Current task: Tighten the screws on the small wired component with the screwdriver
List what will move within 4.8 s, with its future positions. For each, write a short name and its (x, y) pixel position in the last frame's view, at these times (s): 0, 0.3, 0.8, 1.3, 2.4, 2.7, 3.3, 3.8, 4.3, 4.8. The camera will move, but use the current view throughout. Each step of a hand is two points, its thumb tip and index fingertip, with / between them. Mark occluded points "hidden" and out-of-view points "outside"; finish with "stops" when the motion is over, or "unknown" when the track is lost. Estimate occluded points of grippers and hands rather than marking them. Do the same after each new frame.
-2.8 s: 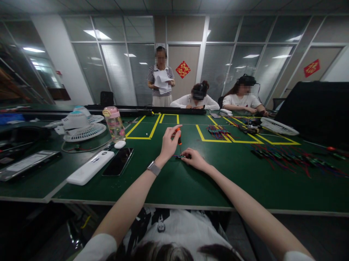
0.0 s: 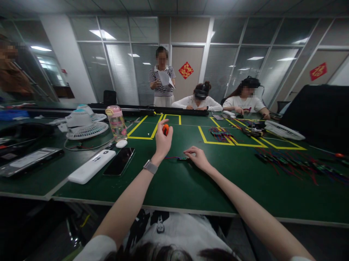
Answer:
small wired component: (182, 158) (184, 157) (186, 157) (188, 155) (188, 157) (187, 158) (186, 158) (234, 155) (256, 156) (257, 156)
right hand: (186, 153)/(183, 154) (185, 156)/(182, 156) (185, 156)/(182, 158) (187, 161)/(182, 150) (186, 162)/(184, 153) (187, 163)/(183, 155) (187, 162)/(184, 159) (233, 156)/(233, 156) (253, 158)/(257, 159) (255, 158)/(263, 160)

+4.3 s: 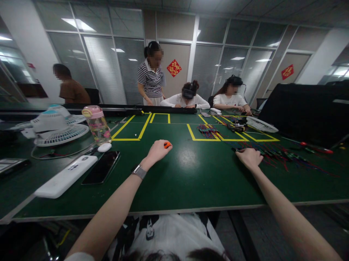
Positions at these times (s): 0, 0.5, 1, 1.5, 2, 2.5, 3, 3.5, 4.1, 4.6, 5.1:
orange-handled screwdriver: (167, 145) (168, 146) (168, 146) (168, 145) (167, 145) (169, 146) (169, 144) (166, 142) (171, 143) (175, 144) (170, 143)
small wired component: hidden hidden hidden hidden (201, 132) (201, 131) (185, 145) (177, 163) stops
left hand: (172, 147)/(172, 147) (172, 147)/(172, 147) (172, 147)/(172, 147) (172, 147)/(173, 147) (171, 146)/(172, 147) (172, 148)/(174, 148) (173, 145)/(173, 146) (167, 129)/(168, 136) (172, 133)/(172, 140) (178, 134)/(181, 141) (169, 133)/(176, 133)
right hand: (237, 152)/(240, 152) (239, 151)/(245, 153) (238, 151)/(244, 152) (232, 141)/(232, 140) (199, 134)/(201, 130) (197, 134)/(198, 130) (187, 148)/(182, 142) (176, 165)/(172, 157) (176, 166)/(172, 158) (174, 167)/(172, 161) (177, 167)/(174, 163)

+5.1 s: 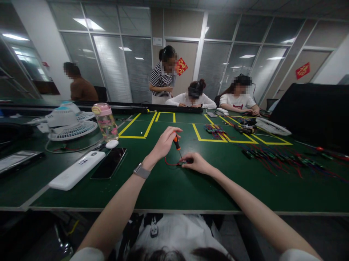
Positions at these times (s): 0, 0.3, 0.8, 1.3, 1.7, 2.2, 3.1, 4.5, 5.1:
left hand: (176, 132)/(182, 133) (180, 133)/(183, 131) (181, 135)/(181, 131) (179, 133)/(179, 129) (177, 132)/(180, 126) (177, 131)/(181, 125) (176, 132)/(180, 125) (176, 131)/(180, 125) (179, 133)/(179, 129)

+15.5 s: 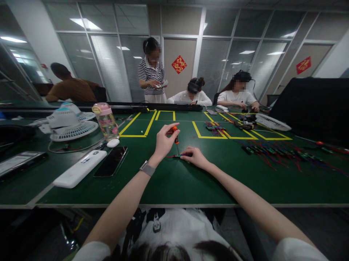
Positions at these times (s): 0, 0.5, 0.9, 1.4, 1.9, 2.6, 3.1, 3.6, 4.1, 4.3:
orange-handled screwdriver: (176, 137) (175, 137) (176, 137) (176, 137) (177, 137) (178, 140) (179, 144) (179, 146) stops
left hand: (179, 131)/(179, 125) (178, 130)/(179, 126) (176, 129)/(179, 125) (176, 129)/(177, 121) (175, 128)/(180, 123) (179, 132)/(181, 125) (183, 134)/(186, 125) (184, 135)/(186, 127) stops

